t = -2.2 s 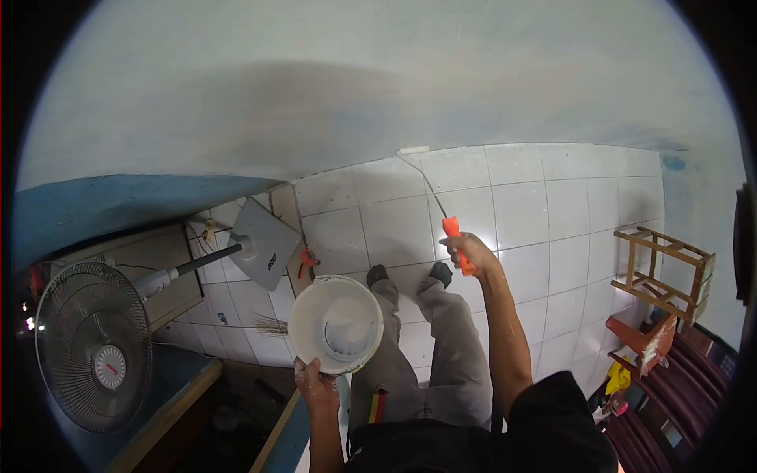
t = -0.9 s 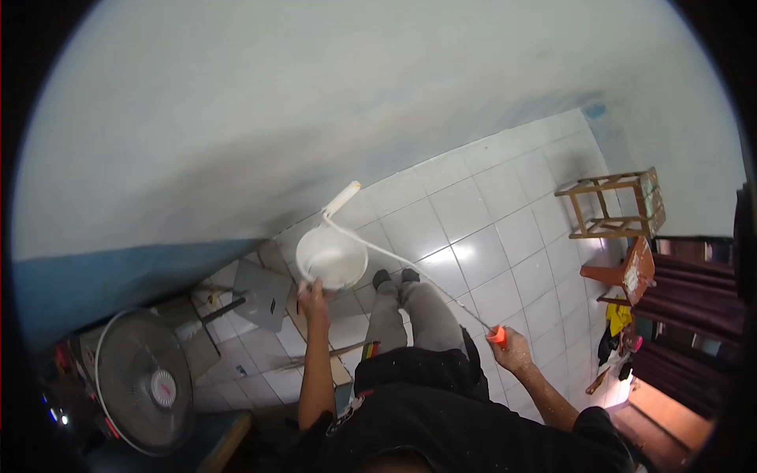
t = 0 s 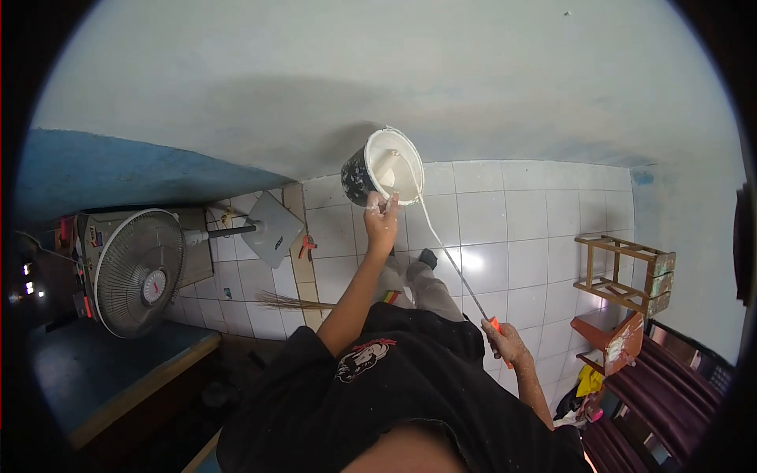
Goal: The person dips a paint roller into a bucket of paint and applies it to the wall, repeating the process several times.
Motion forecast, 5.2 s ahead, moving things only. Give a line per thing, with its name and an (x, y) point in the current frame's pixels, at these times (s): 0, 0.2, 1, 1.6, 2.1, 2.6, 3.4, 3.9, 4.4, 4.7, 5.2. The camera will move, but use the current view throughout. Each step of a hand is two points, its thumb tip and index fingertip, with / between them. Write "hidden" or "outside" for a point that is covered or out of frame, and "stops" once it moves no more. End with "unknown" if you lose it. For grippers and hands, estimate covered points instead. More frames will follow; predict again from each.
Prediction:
paint roller with orange handle: (442, 246) (460, 248) (469, 250) (462, 253) (477, 240) (495, 237) (481, 231) (489, 216) (479, 225) (483, 227) (486, 225)
paint bucket with white interior: (384, 168) (394, 161) (403, 164) (407, 171) (420, 171) (431, 172) (428, 174) (414, 174) (419, 177) (419, 170) (424, 170)
left hand: (396, 195)/(388, 204) (411, 194)/(403, 204) (410, 190)/(402, 201) (410, 193)/(400, 205) (424, 195)/(415, 206) (438, 197)/(430, 207) (415, 190)/(406, 199) (401, 193)/(395, 202) (398, 192)/(393, 199) (396, 184)/(392, 186) (398, 184)/(395, 183)
right hand: (484, 322)/(493, 341) (498, 326)/(505, 345) (499, 332)/(503, 350) (490, 324)/(493, 342) (516, 325)/(514, 341) (534, 314)/(540, 331) (544, 309)/(549, 307) (543, 296)/(549, 299) (531, 312)/(537, 314) (539, 309)/(546, 305) (535, 315)/(542, 311)

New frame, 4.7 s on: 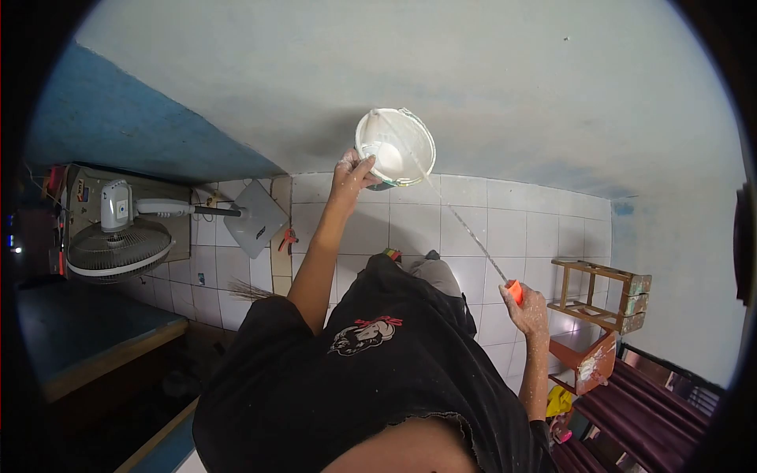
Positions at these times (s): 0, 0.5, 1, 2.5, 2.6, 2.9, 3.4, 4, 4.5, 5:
paint roller with orange handle: (451, 209) (453, 207) (463, 201) (451, 226) (456, 215) (466, 218) (454, 218) (461, 208) (441, 223) (415, 198)
paint bucket with white interior: (395, 148) (399, 148) (393, 146) (392, 161) (391, 161) (384, 161) (390, 162) (400, 155) (383, 169) (334, 226)
left hand: (372, 158)/(369, 161) (374, 158)/(372, 158) (370, 159)/(368, 157) (369, 167)/(368, 166) (369, 169)/(367, 168) (364, 169)/(364, 169) (371, 170)/(369, 167) (376, 168)/(375, 162) (369, 180)/(368, 178) (321, 236)/(320, 239)
right hand: (502, 291)/(510, 292) (498, 297)/(506, 298) (508, 292)/(513, 293) (498, 303)/(507, 305) (499, 300)/(506, 302) (496, 304)/(499, 315) (483, 310)/(479, 323) (509, 290)/(521, 291) (500, 305)/(507, 304) (427, 221)/(436, 236)

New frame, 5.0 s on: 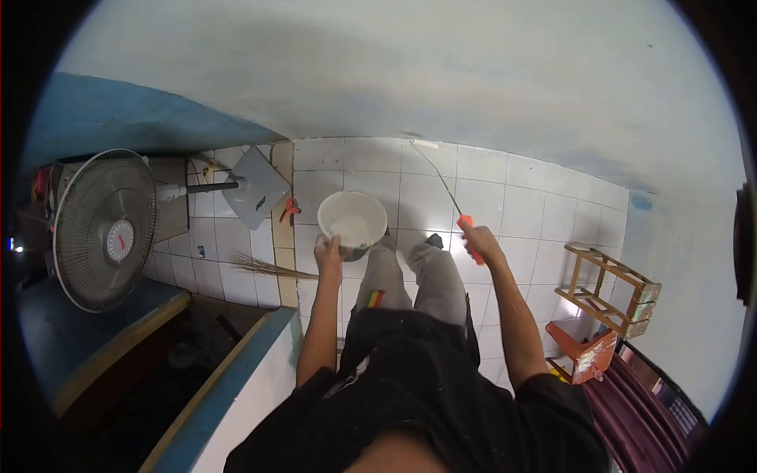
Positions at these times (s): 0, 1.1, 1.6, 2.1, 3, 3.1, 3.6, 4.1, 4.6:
paint roller with orange handle: (448, 192) (418, 167) (421, 162) (430, 164) (445, 181) (458, 192) (468, 204) (447, 170) (430, 163)
paint bucket with white interior: (352, 222) (343, 244) (343, 239) (336, 232) (332, 232) (333, 227) (334, 226) (324, 237) (327, 232)
left hand: (338, 235)/(336, 238) (328, 263)/(323, 263) (325, 258)/(322, 254) (315, 254)/(312, 248) (310, 246)/(308, 240) (308, 242)/(305, 236) (310, 238)/(309, 228) (302, 256)/(298, 255) (307, 253)/(304, 246)
right hand: (461, 222)/(468, 237) (416, 203)/(420, 217) (421, 195)/(426, 208) (431, 204)/(436, 217) (445, 233)/(448, 248) (456, 266)/(462, 278) (465, 281)/(470, 295) (446, 216)/(450, 233) (426, 195)/(432, 206)

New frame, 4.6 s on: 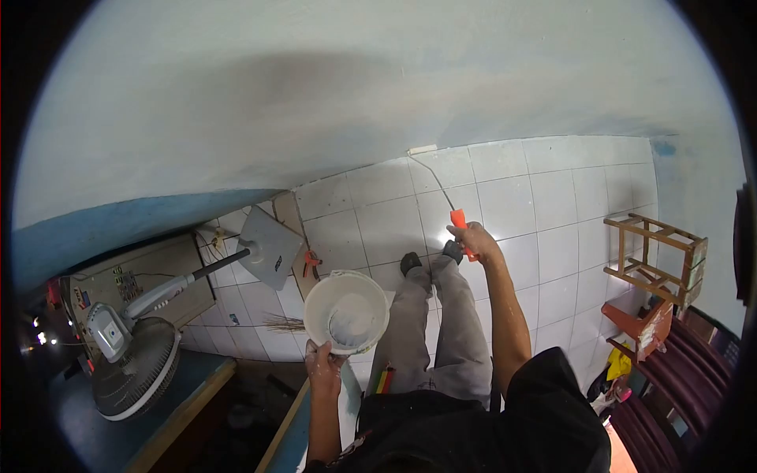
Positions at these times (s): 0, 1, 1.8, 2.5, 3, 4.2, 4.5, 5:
paint roller with orange handle: (444, 192) (455, 192) (567, 270) (479, 199) (475, 200) (546, 214) (512, 205) (485, 192)
paint bucket with white interior: (345, 312) (353, 308) (345, 312) (357, 318) (363, 309) (391, 317) (380, 305) (366, 309)
left hand: (329, 344)/(324, 334) (334, 339)/(328, 328) (321, 344)/(315, 328) (340, 348)/(333, 337) (344, 344)/(334, 328) (366, 360)/(359, 347) (361, 341)/(352, 325) (352, 340)/(342, 328)
right hand: (449, 232)/(459, 243) (463, 236)/(470, 245) (570, 385)/(574, 394) (496, 265)/(503, 279) (482, 252)/(488, 263) (555, 284)/(556, 295) (524, 267)/(530, 280) (493, 240)/(501, 256)

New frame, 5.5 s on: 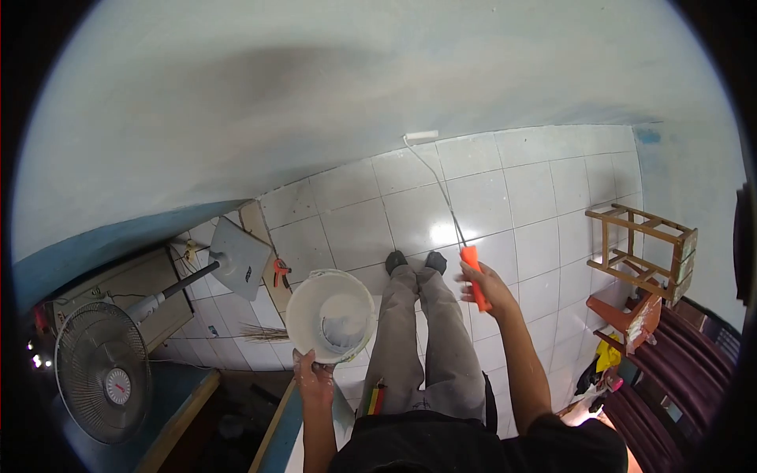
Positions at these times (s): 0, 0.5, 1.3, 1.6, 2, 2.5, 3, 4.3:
paint roller with orange handle: (448, 203) (437, 187) (467, 193) (453, 183) (482, 192) (497, 196) (488, 193) (530, 192)
paint bucket with white interior: (330, 316) (338, 318) (357, 321) (353, 313) (356, 321) (358, 328) (352, 315) (380, 307)
left hand: (311, 353)/(304, 338) (321, 353)/(312, 337) (340, 364)/(328, 347) (335, 357)/(322, 337) (338, 362)/(329, 344) (339, 369)/(329, 352) (336, 354)/(324, 337) (364, 356)/(350, 336)
right hand: (464, 263)/(465, 273) (438, 225)/(450, 236) (481, 265)/(487, 273) (461, 233)/(466, 239) (494, 245)/(501, 251) (506, 258)/(512, 263) (500, 251)/(509, 256) (544, 275)/(548, 284)

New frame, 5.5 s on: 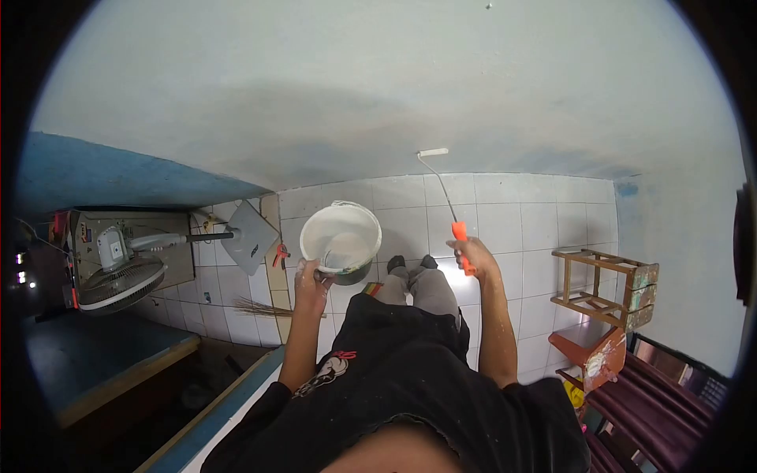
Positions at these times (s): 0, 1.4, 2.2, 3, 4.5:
paint roller with orange handle: (448, 199) (449, 188) (450, 191) (454, 189) (461, 189)
paint bucket with white interior: (341, 241) (356, 248) (363, 256) (367, 260) (373, 260)
left hand: (317, 259)/(315, 256) (338, 267)/(333, 258) (346, 275)/(339, 267) (353, 280)/(347, 272) (357, 281)/(352, 273)
right hand: (450, 244)/(457, 249) (455, 234)/(458, 243) (452, 228)/(456, 236) (460, 215)/(464, 222) (466, 219)/(470, 225)

